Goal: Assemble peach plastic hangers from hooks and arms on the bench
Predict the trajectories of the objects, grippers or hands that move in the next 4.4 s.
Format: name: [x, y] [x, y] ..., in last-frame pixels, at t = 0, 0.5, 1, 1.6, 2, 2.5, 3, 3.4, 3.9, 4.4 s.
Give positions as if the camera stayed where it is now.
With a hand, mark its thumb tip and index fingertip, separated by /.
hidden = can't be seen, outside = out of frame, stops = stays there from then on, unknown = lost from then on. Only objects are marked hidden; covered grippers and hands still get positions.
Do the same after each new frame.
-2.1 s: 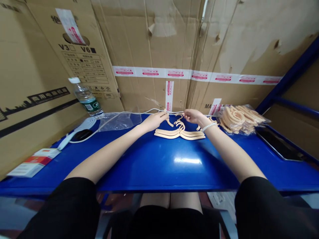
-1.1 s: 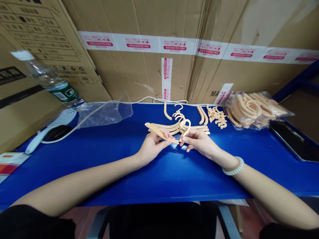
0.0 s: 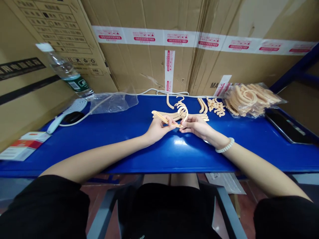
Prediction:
peach plastic hanger arm: [164, 119] [162, 115] [165, 114] [163, 112] [164, 111] [162, 112] [163, 112] [165, 113] [164, 113] [159, 106]
peach plastic hanger hook: [184, 114] [185, 111] [183, 113] [181, 109] [182, 110] [179, 110] [176, 110] [178, 116] [182, 112] [180, 97]
peach plastic hanger arm: [201, 105] [201, 105] [201, 105] [201, 104] [205, 107] [194, 116] [196, 111] [194, 112] [197, 111] [193, 115]
left hand: [178, 126]/[170, 126] [178, 127]/[170, 120] [179, 128]/[172, 120] [180, 123]/[174, 117] [179, 123]/[173, 117] [178, 121]/[171, 116] [179, 123]/[171, 117] [180, 127]/[174, 120] [180, 125]/[173, 120] [162, 105]/[159, 102]
right hand: [178, 125]/[182, 123] [177, 124]/[181, 122] [175, 127]/[177, 123] [204, 108]/[198, 109] [199, 103]/[198, 104] [194, 109]/[192, 110] [185, 120]/[186, 112] [183, 123]/[183, 116] [182, 123]/[185, 120] [199, 115]/[201, 115]

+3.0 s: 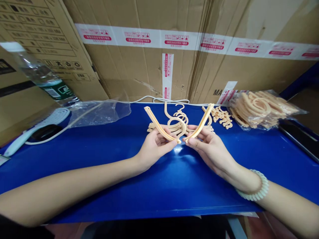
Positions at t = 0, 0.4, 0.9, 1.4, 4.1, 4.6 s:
peach plastic hanger arm: [159, 126] [161, 128] [160, 127] [153, 118] [165, 140] [165, 140]
peach plastic hanger hook: [175, 123] [178, 131] [183, 127] [180, 107] [184, 124] [184, 124]
peach plastic hanger arm: [201, 125] [198, 126] [203, 126] [198, 130] [203, 143] [203, 143]
left hand: [180, 144]/[169, 135] [181, 149]/[173, 138] [182, 146]/[171, 137] [156, 119]/[152, 115] unknown
right hand: [187, 140]/[188, 127] [185, 144]/[185, 133] [184, 145]/[188, 139] [206, 132]/[208, 131] [215, 114]/[213, 118] [230, 106]/[228, 110]

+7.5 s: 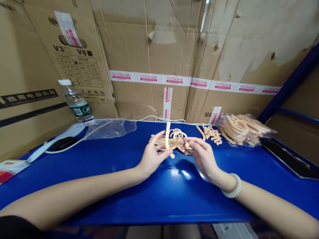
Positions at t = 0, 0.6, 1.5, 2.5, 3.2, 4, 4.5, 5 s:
peach plastic hanger arm: [167, 138] [158, 147] [159, 153] [162, 150] [163, 151] [163, 145] [161, 144] [159, 142]
peach plastic hanger hook: [188, 145] [187, 145] [182, 142] [182, 143] [185, 149] [178, 144] [175, 141] [174, 139]
left hand: [175, 150]/[168, 135] [172, 149]/[165, 153] [174, 154]/[169, 159] [175, 154]/[169, 158] [176, 159]/[171, 160] [177, 158]/[172, 153] [176, 154]/[170, 150] [175, 151]/[169, 148]
right hand: [187, 142]/[184, 139] [181, 148]/[182, 148] [178, 152]/[177, 153] [179, 150]/[178, 153] [177, 154]/[180, 156] [182, 144]/[181, 150] [204, 140]/[200, 140] [205, 122]/[204, 121]

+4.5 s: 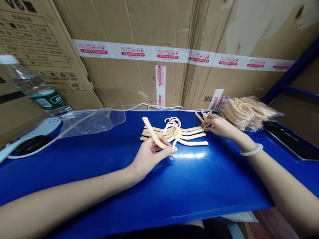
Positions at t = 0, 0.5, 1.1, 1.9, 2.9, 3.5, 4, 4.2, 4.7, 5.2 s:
peach plastic hanger arm: [154, 140] [154, 140] [154, 140] [154, 140] [154, 140] [154, 140] [154, 140] [154, 140] [163, 142] hidden
peach plastic hanger arm: [156, 138] [153, 136] [151, 135] [154, 136] [162, 138] [158, 135] [153, 130] [160, 143] [162, 147] [156, 136]
peach plastic hanger hook: [173, 132] [171, 130] [161, 133] [163, 135] [169, 143] [172, 133] [174, 116] [175, 126] [174, 130] [167, 120]
peach plastic hanger arm: [200, 119] [200, 115] [199, 145] [203, 161] [184, 133] [192, 134] [193, 137] [191, 147] [189, 149] [180, 135]
stack of peach plastic hangers: [174, 132] [174, 132] [174, 132] [174, 132] [174, 132] [174, 132] [174, 132] [174, 132] [175, 133] [168, 127]
left hand: [175, 149]/[168, 144] [173, 146]/[166, 142] [174, 145]/[164, 140] [173, 148]/[166, 143] [176, 155]/[171, 148] [175, 151]/[168, 146] [153, 129]/[149, 127] [150, 140]/[146, 138] [162, 149]/[166, 137] [154, 135]/[156, 124]
right hand: [206, 128]/[201, 128] [211, 107]/[209, 107] [191, 130]/[190, 135] [190, 140]/[195, 139] [181, 147]/[180, 148] [177, 148]/[181, 145] [200, 138]/[202, 135] [200, 147]/[204, 144] [188, 147]/[187, 129] [181, 136]/[179, 123]

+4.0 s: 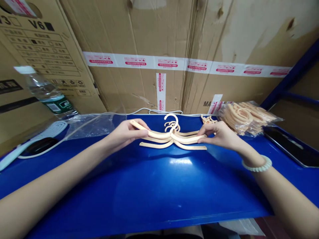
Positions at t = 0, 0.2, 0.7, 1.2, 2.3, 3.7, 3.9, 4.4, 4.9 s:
peach plastic hanger arm: [152, 133] [158, 146] [160, 150] [155, 139] [152, 136] [162, 134] stops
peach plastic hanger hook: [172, 120] [173, 130] [172, 134] [166, 124] [164, 122] [173, 121] stops
peach plastic hanger arm: [189, 140] [188, 151] [186, 153] [179, 139] [176, 135] [186, 135] [187, 134] stops
stack of peach plastic hangers: [173, 135] [173, 135] [174, 136] [167, 130] [165, 129] [174, 127] stops
left hand: [151, 132]/[148, 131] [149, 143]/[145, 141] [161, 153]/[164, 140] [153, 139]/[156, 128] [149, 137]/[153, 126] [157, 134]/[160, 124] [158, 132]/[161, 123] [158, 134]/[163, 131] [156, 135]/[160, 135]
right hand: [197, 142]/[199, 139] [198, 151]/[202, 148] [186, 150]/[185, 133] [179, 140]/[179, 127] [178, 135]/[176, 125] [184, 138]/[185, 125] [184, 136]/[186, 124] [185, 135]/[185, 122] [215, 127]/[210, 123]

